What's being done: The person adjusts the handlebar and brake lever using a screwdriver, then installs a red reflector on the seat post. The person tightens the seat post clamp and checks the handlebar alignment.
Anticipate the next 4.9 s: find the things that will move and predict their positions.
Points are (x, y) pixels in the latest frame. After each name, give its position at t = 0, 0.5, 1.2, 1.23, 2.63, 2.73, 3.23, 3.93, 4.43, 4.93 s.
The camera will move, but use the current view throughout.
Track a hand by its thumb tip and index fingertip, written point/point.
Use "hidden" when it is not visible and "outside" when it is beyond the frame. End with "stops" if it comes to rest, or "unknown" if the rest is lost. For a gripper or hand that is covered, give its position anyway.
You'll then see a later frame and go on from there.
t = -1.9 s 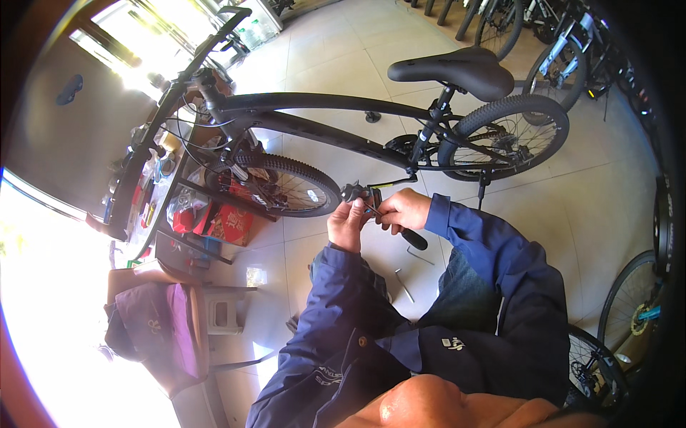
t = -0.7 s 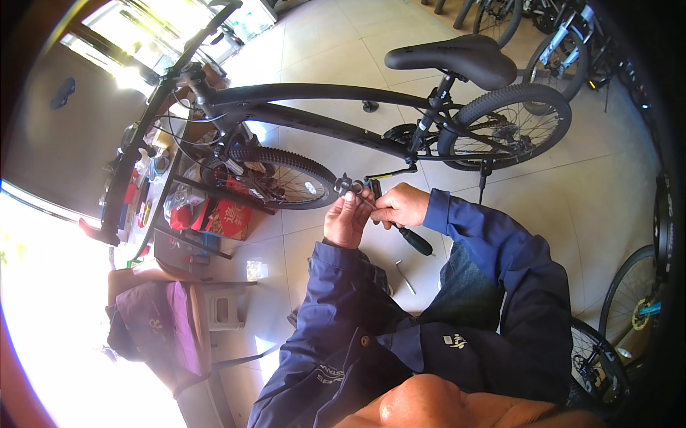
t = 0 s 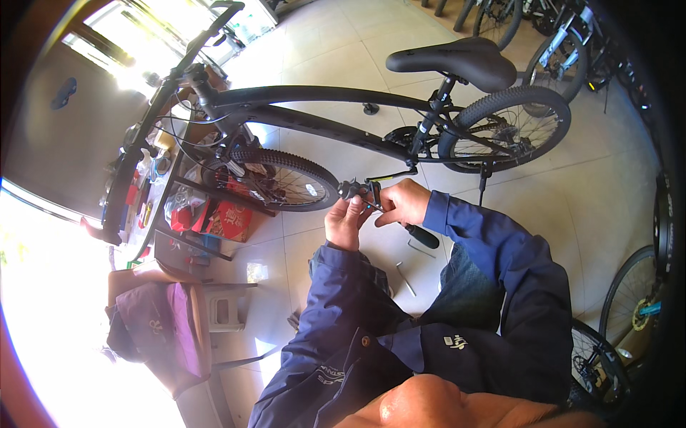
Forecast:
dark green-handled screwdriver: (407, 226) (407, 229) (407, 230) (407, 231) (402, 215) stops
right hand: (381, 219)/(393, 215) (380, 221)/(385, 217) (379, 225)/(386, 215) (378, 226)/(386, 216) (366, 195)/(365, 199) stops

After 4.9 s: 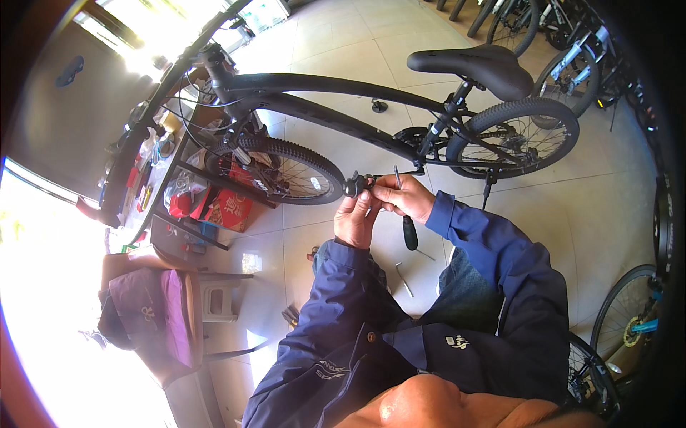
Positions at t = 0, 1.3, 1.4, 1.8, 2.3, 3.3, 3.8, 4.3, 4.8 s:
dark green-handled screwdriver: (406, 215) (423, 215) (419, 210) (417, 211) (414, 206) (411, 209) (408, 210) (343, 151) (274, 118)
black bicycle bell with clamp: (357, 185) (376, 189) (377, 188) (376, 190) (376, 185) (374, 185) (370, 190) (279, 124) (230, 115)
left hand: (363, 195)/(366, 183) (381, 203)/(369, 192) (379, 201)/(368, 189) (370, 200)/(367, 192) (369, 198)/(368, 194) (360, 195)/(375, 205) (346, 193)/(362, 206) (247, 187)/(250, 189) (207, 152)/(223, 140)
right hand: (374, 191)/(371, 194) (381, 186)/(381, 188) (382, 186)/(380, 187) (383, 184)/(377, 180) (384, 178)/(379, 180) (382, 178)/(377, 185) (377, 181)/(373, 183) (276, 118)/(280, 120) (218, 100)/(224, 105)

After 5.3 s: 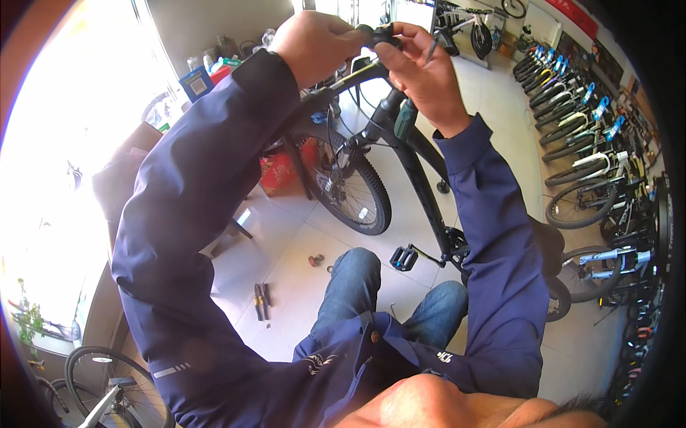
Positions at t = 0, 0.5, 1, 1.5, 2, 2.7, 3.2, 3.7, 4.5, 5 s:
dark green-handled screwdriver: (411, 101) (401, 122) (396, 123) (386, 122) (379, 145) (368, 150) (403, 193) (395, 221) (353, 230) (340, 230)
black bicycle bell with clamp: (376, 37) (360, 66) (357, 68) (342, 67) (342, 78) stops
small metal screw: hidden hidden hidden hidden hidden hidden hidden hidden (337, 216) (312, 213)
left hand: (365, 39)/(352, 50) (340, 68)/(333, 67) (337, 74)/(341, 69) (339, 57)/(328, 67) (343, 85)/(331, 70) (366, 81)/(315, 85) (344, 221)/(344, 236) (310, 237)/(313, 234) (316, 222)/(321, 215) (304, 211)/(309, 203)
right hand: (381, 51)/(382, 36) (354, 74)/(365, 72) (344, 81)/(360, 76) (334, 67)/(344, 89) (346, 93)/(340, 107) (344, 93)/(339, 105) (400, 143)/(380, 162) (386, 199)/(394, 213) (348, 215)/(352, 210) (334, 232)/(335, 225)

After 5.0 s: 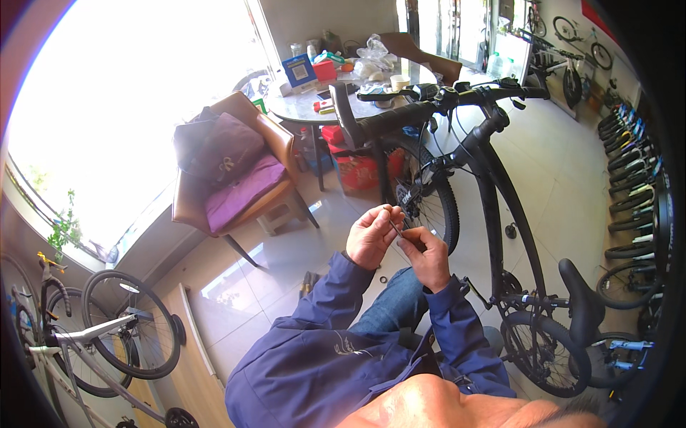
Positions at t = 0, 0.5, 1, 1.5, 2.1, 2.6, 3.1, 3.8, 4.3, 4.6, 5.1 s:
dark green-handled screwdriver: (408, 242) (414, 241) (431, 206) (436, 183) (426, 172) (428, 165) (433, 169) (428, 167) stops
small metal screw: (387, 217) (396, 216) (437, 149) (436, 128) hidden hidden hidden hidden hidden hidden hidden
left hand: (380, 214)/(387, 207) (389, 211)/(397, 209) (435, 150)/(440, 154) (440, 129)/(446, 132) (408, 154)/(405, 150) (423, 179)/(422, 169) (439, 118)/(447, 74) (429, 113)/(451, 86) stops
right hand: (402, 241)/(405, 235) (407, 240)/(410, 235) (434, 185)/(432, 183) (439, 160)/(437, 157) (430, 153)/(428, 149) (432, 147)/(429, 145) (435, 145)/(433, 143) (433, 141)/(426, 139) (431, 137)/(428, 132) stops

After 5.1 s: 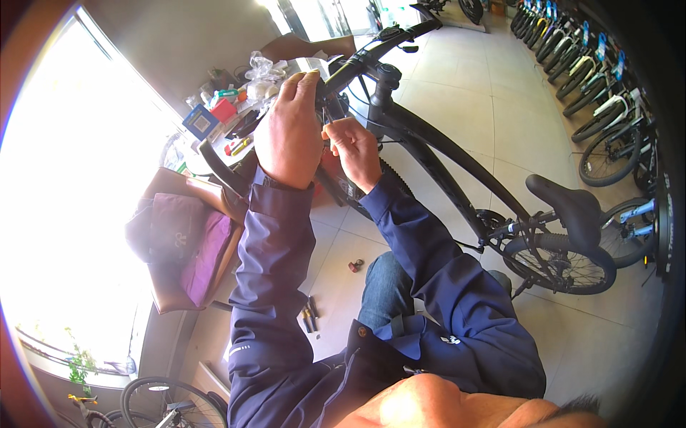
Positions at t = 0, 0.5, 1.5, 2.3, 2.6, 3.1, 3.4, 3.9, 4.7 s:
dark green-handled screwdriver: (339, 162) (339, 162) (347, 156) (380, 168) (387, 167) (366, 152) (357, 152) stops
left hand: (310, 112)/(315, 73) (310, 113)/(316, 74) (339, 160)/(335, 150) (389, 203)/(378, 189) (398, 184)/(380, 166) (332, 97)/(338, 75) (319, 90)/(329, 79) (317, 105)/(325, 98) (316, 105)/(325, 100)
right hand: (328, 129)/(327, 131) (330, 126)/(328, 130) (348, 111)/(335, 122) (399, 125)/(383, 126) (405, 188)/(397, 172) (394, 177)/(384, 170) (383, 169)/(374, 163) (383, 169)/(374, 164) (384, 164)/(367, 163)

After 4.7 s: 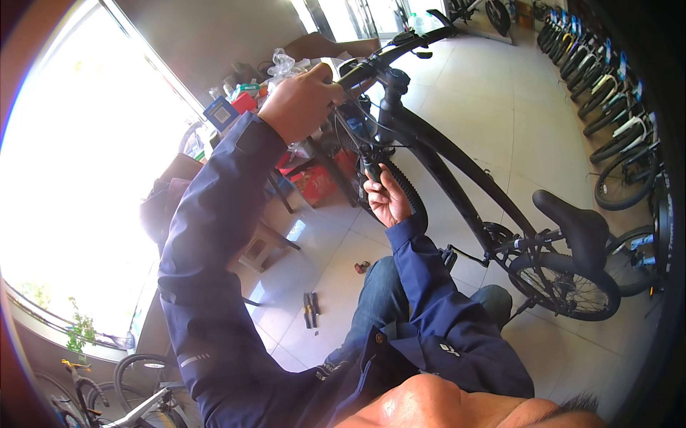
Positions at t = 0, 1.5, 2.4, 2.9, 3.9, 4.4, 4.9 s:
right hand: (393, 167)/(375, 166) (393, 165)/(373, 168) (380, 164)/(364, 169) (374, 163)/(361, 173) (372, 162)/(360, 169) (373, 162)/(360, 169) (379, 159)/(362, 168)

